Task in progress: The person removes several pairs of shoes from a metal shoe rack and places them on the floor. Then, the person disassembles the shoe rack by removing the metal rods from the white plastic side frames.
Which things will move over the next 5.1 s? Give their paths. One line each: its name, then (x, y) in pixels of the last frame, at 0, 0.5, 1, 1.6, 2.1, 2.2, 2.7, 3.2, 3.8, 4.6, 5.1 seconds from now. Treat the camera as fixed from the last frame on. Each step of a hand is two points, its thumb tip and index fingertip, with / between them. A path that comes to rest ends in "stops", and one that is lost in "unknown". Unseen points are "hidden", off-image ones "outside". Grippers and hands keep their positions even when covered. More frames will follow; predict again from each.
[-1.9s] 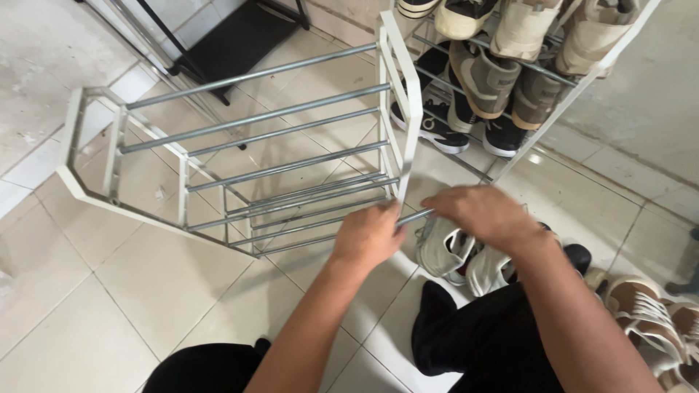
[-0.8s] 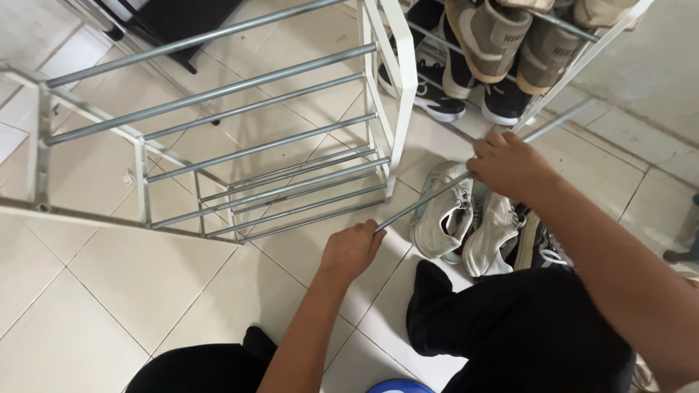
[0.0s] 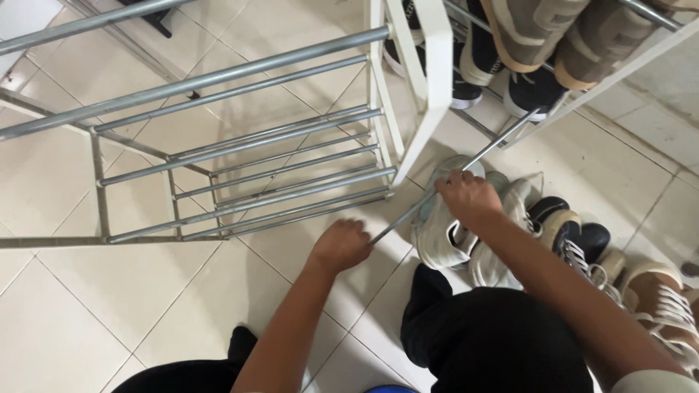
white-sided shoe rack frame with metal rods: (235, 126) (231, 129) (210, 132) (210, 132) (210, 132) (210, 132) (223, 114) (262, 127) (318, 141) (319, 148) (317, 153)
grey metal rod: (442, 183) (423, 173) (419, 174) (416, 175) (405, 186) (392, 195) stops
grey metal rod: (191, 84) (191, 84) (191, 84) (191, 84) (191, 84) (191, 84) (191, 84) (191, 84) (191, 84) (293, 134) (288, 145)
left hand: (372, 246)/(362, 240) (344, 184)/(309, 190) (317, 186)/(307, 169) (335, 226)/(321, 200) (336, 224)/(325, 200) (338, 223)/(328, 198) (260, 200)/(239, 175) (84, 204)/(38, 190) (88, 214)/(3, 188) (50, 225)/(13, 220) (58, 225)/(15, 217)
right hand: (453, 196)/(444, 184) (415, 168)/(416, 156) (397, 173)/(397, 162) (412, 192)/(412, 172) (407, 164)/(415, 143) (411, 144)/(420, 125) (378, 79)/(399, 57) (427, 112)/(431, 107) (327, 221)/(359, 215) (89, 203)/(134, 198) (124, 215)/(74, 191)

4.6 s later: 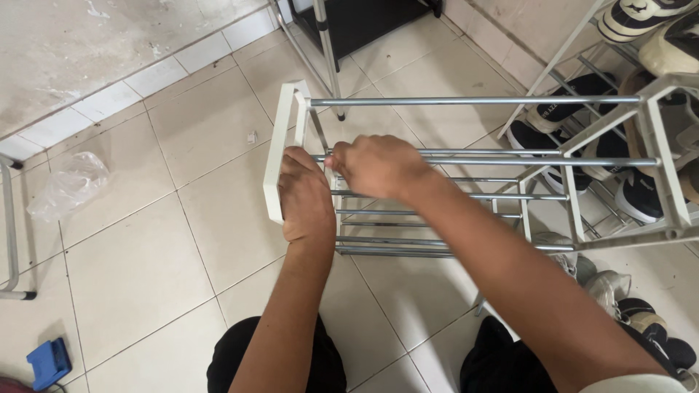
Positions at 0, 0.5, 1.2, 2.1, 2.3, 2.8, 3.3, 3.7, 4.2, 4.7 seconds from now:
grey metal rod: (483, 160) (481, 167) (486, 173) (486, 174) (488, 175) (488, 172) (492, 175) (498, 174) (492, 170) (485, 164)
left hand: (293, 168)/(280, 157) (294, 170)/(281, 155) (307, 173)/(283, 139) (299, 171)/(294, 170) (302, 172)/(295, 172) (296, 167)/(288, 171) (303, 172)/(296, 173) (306, 172)/(294, 163) (316, 173)/(284, 152) (301, 173)/(290, 152)
right hand: (329, 162)/(348, 169) (345, 178)/(330, 151) (321, 161)/(341, 179) (324, 169)/(328, 164) (323, 170)/(325, 174) (321, 168)/(322, 164) (323, 171)/(331, 170) (302, 152)/(308, 175) (332, 162)/(344, 155) (318, 156)/(355, 174)

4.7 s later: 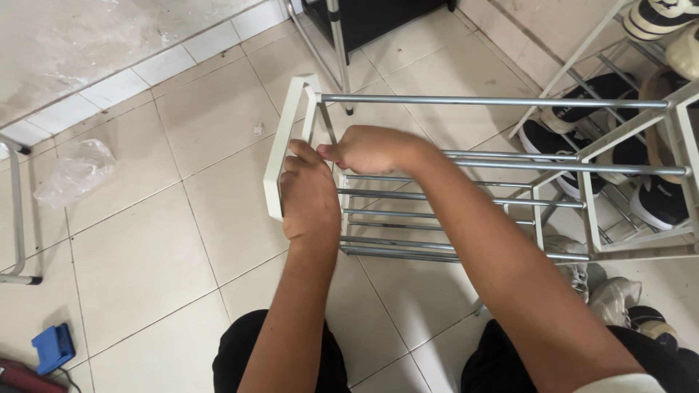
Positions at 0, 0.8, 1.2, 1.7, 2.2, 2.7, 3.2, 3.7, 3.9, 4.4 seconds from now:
white-sided shoe rack frame with metal rods: (461, 183) (457, 197) (457, 197) (459, 200) (460, 193) (460, 194) (461, 189) (468, 189) (464, 190) (472, 195)
grey metal rod: (498, 165) (497, 185) (496, 187) (496, 190) (498, 183) (498, 182) (503, 175) (500, 169) (498, 172) (473, 173)
left hand: (306, 168)/(296, 146) (301, 171)/(295, 176) (302, 179)/(291, 180) (300, 179)/(294, 167) (306, 184)/(300, 170) (304, 177)/(303, 166) (306, 175)/(303, 163) (307, 164)/(304, 154) (308, 164)/(295, 141) (300, 164)/(288, 138)
right hand: (325, 151)/(362, 170) (327, 173)/(335, 176) (316, 172)/(323, 172) (312, 174)/(311, 159) (320, 183)/(327, 172) (322, 174)/(327, 163) (346, 170)/(357, 164) (566, 188)/(586, 165) (588, 190)/(621, 175) (599, 191)/(687, 164)

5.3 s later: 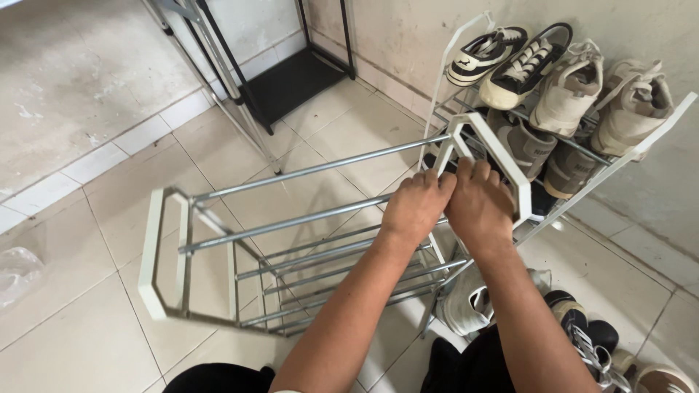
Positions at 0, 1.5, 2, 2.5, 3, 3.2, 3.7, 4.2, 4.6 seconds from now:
white-sided shoe rack frame with metal rods: (333, 242) (325, 244) (324, 244) (330, 245) (324, 244) (321, 246) (323, 244) (322, 246) (317, 249)
left hand: (432, 191)/(437, 184) (431, 196)/(432, 184) (427, 186)/(428, 186) (447, 194)/(448, 175) (446, 180)/(445, 185) (446, 190)/(446, 189) (431, 190)/(432, 169) (437, 185)/(419, 190) (429, 195)/(422, 181)
right hand: (455, 186)/(467, 170) (464, 186)/(472, 160) (461, 183)/(468, 156) (490, 190)/(518, 166) (488, 190)/(514, 166) (488, 192)/(507, 176) (489, 194)/(520, 175) (486, 198)/(514, 176) (484, 198)/(512, 177)

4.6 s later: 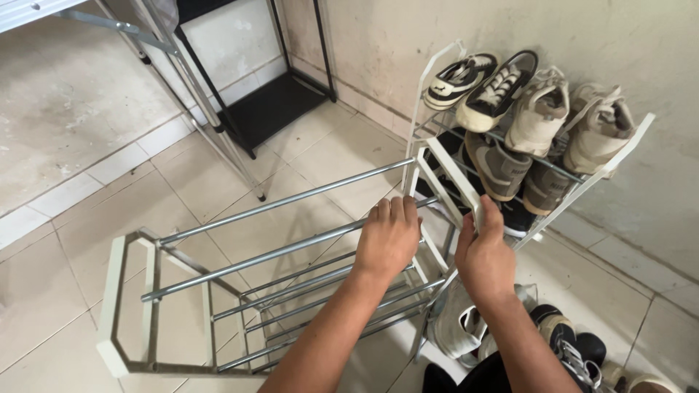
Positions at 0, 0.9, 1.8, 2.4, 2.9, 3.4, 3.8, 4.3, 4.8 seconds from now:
left hand: (413, 219)/(405, 205) (420, 213)/(399, 212) (412, 214)/(411, 217) (416, 203)/(414, 202) (424, 203)/(418, 203) (423, 196)/(415, 201) (436, 194)/(409, 211) stops
right hand: (467, 221)/(492, 199) (460, 218)/(482, 194) (456, 228)/(491, 197) (457, 221)/(498, 191) (459, 216)/(498, 188) (457, 214)/(495, 184) (451, 213)/(488, 186) stops

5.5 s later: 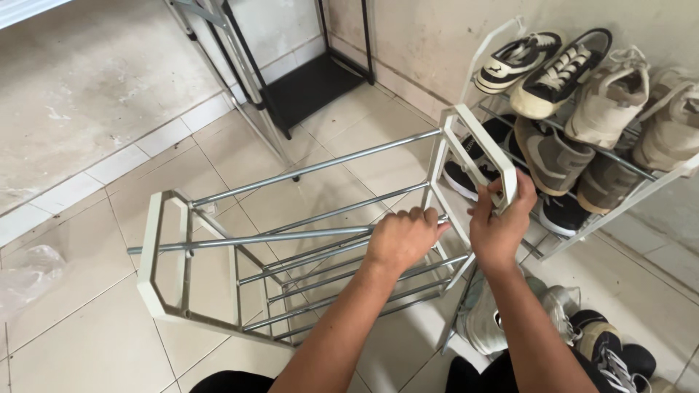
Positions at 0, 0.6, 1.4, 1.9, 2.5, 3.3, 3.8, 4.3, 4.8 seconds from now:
white-sided shoe rack frame with metal rods: (333, 240) (313, 242) (302, 233) stops
grey metal rod: (288, 236) (290, 263) (406, 328) (449, 308) (464, 294) (448, 299) (458, 294) (453, 297) (453, 297)
left hand: (447, 227)/(419, 224) (422, 261)/(422, 256) (444, 326)/(431, 311) (434, 328)/(420, 332) (433, 328)/(421, 295) (387, 302)/(390, 276) (390, 318)/(395, 286) (395, 314)/(390, 289) (293, 278)/(276, 253)
right hand: (479, 190)/(513, 173) (451, 258)/(472, 235) (538, 307)/(523, 291) (491, 290)/(485, 297) (454, 298)/(463, 302) (441, 309)/(447, 297) (447, 318)/(452, 305) (446, 290)/(446, 281) (406, 282)/(405, 268)

